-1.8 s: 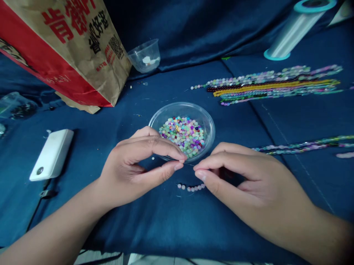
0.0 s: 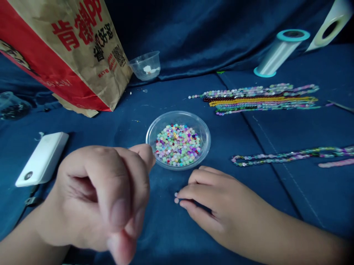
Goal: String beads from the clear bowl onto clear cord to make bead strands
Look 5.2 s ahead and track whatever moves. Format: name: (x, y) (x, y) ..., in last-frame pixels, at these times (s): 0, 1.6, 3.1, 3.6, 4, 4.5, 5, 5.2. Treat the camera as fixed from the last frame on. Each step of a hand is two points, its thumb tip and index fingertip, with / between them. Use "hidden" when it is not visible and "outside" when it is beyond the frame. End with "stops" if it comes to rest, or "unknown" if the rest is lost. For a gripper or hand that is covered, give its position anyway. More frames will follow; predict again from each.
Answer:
clear cord strung with pink beads: (177, 197) (181, 189) (184, 199) (184, 198) (183, 197) (184, 198) (184, 198) (174, 196)
small pink bead: hidden hidden (168, 181) (171, 181) (172, 182) (177, 190) (180, 195) (173, 202)
right hand: (185, 200)/(184, 214) (194, 187)/(186, 195) (197, 185)/(189, 195) (196, 186)/(188, 197) (195, 187)/(187, 197) (192, 190)/(185, 201) (189, 194)/(181, 202) (186, 199)/(183, 212)

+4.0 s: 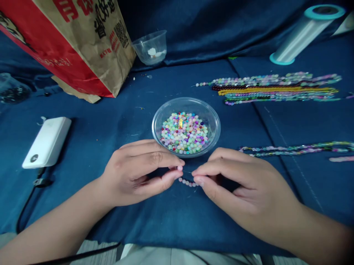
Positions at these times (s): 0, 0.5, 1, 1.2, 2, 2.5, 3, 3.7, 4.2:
clear cord strung with pink beads: (190, 183) (190, 185) (189, 185) (182, 182) (185, 185) stops
small pink bead: (180, 168) (184, 176) (186, 181) (177, 188) (173, 178) (177, 177) (177, 178) (173, 178) (172, 178)
small pink bead: hidden hidden hidden hidden hidden hidden hidden (179, 148) (175, 160)
left hand: (181, 172)/(187, 169) (185, 180)/(187, 173) (181, 189)/(184, 184) (160, 215)/(159, 204) (179, 142)/(184, 136) (176, 129)/(174, 132) (177, 129)/(175, 131) (174, 152)/(177, 148) (175, 165)/(178, 157)
right hand: (202, 174)/(193, 183) (198, 177)/(191, 187) (195, 181)/(187, 189) (191, 186)/(187, 198) (198, 183)/(189, 192) (201, 182)/(190, 191) (202, 180)/(191, 190) (205, 175)/(194, 185) (201, 175)/(192, 186)

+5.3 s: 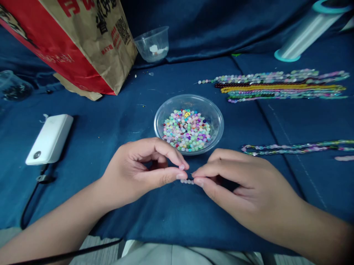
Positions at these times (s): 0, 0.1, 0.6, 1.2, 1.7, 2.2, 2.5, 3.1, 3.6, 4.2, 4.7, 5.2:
small pink bead: (181, 168) (182, 167) (181, 166) (183, 170) (183, 171) (184, 173) (187, 176) (191, 179) (192, 181) (185, 182) (175, 181) hidden
left hand: (187, 177)/(183, 170) (187, 176)/(184, 169) (186, 175)/(182, 168) (188, 179)/(184, 170) (187, 180)/(185, 173) (188, 181)/(187, 174) (191, 186)/(191, 177) (192, 194)/(192, 185) (188, 184)/(194, 185) (183, 199)/(172, 192) (142, 224)/(119, 195) (186, 187)/(192, 184)
right hand: (201, 175)/(193, 186) (201, 175)/(193, 187) (201, 175)/(193, 186) (202, 176)/(193, 187) (202, 174)/(194, 186) (203, 174)/(194, 186) (202, 175)/(194, 187) (199, 181)/(191, 191) (199, 180)/(195, 191) (196, 183)/(188, 191) (198, 178)/(188, 182) (200, 187)/(194, 197)

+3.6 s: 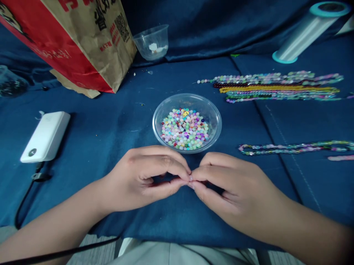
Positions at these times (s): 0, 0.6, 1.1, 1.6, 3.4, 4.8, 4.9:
small pink bead: (190, 179) (183, 180) (173, 180) hidden (175, 173) hidden hidden
left hand: (186, 182)/(191, 183) (180, 197)/(169, 189) (139, 219)/(116, 191) (184, 184)/(189, 181) (181, 123)/(182, 123) (176, 166)/(182, 166) (177, 166)/(183, 167)
right hand: (197, 178)/(192, 190) (193, 181)/(186, 189) (196, 176)/(186, 180) (198, 185)/(191, 194) (199, 174)/(191, 184) (206, 174)/(195, 183) (205, 174)/(194, 183)

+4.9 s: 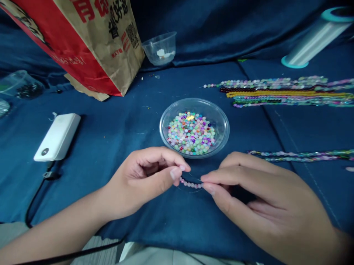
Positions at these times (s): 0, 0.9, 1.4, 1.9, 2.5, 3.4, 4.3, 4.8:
clear cord strung with pink beads: (192, 185) (194, 186) (194, 186) (195, 187) (194, 185) (187, 182) (207, 187) (202, 188)
small pink bead: (182, 168) (186, 169) (187, 171) (194, 178) (195, 178) (178, 171) hidden hidden
left hand: (185, 171)/(191, 172) (189, 171)/(195, 176) (189, 171)/(196, 178) (195, 183)/(200, 180) (190, 186)/(210, 176) unknown
right hand: (214, 181)/(203, 190) (212, 181)/(202, 188) (212, 180)/(201, 189) (206, 180)/(198, 191) (205, 176)/(197, 187) (200, 183)/(190, 189) (208, 191)/(195, 186) (204, 193)/(193, 196)

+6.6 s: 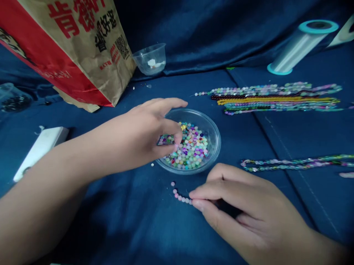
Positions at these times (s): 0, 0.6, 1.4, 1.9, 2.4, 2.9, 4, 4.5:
clear cord strung with pink beads: (184, 199) (189, 204) (185, 204) (185, 204) (187, 201) hidden (173, 212) (184, 204)
small pink bead: hidden (179, 158) (177, 191) (178, 192) (179, 202) (184, 204) (168, 216) hidden
left hand: (173, 144)/(178, 143) (179, 168)/(181, 156) (180, 198)/(178, 193) (183, 200)/(180, 196) (184, 210)/(180, 206) (187, 211)/(185, 204) unknown
right hand: (203, 194)/(190, 206) (209, 185)/(198, 197) (200, 194)/(191, 205) (199, 198)/(192, 209) (197, 200)/(191, 206) (196, 203)/(191, 211) (189, 230)/(173, 216) (191, 238)/(181, 228)

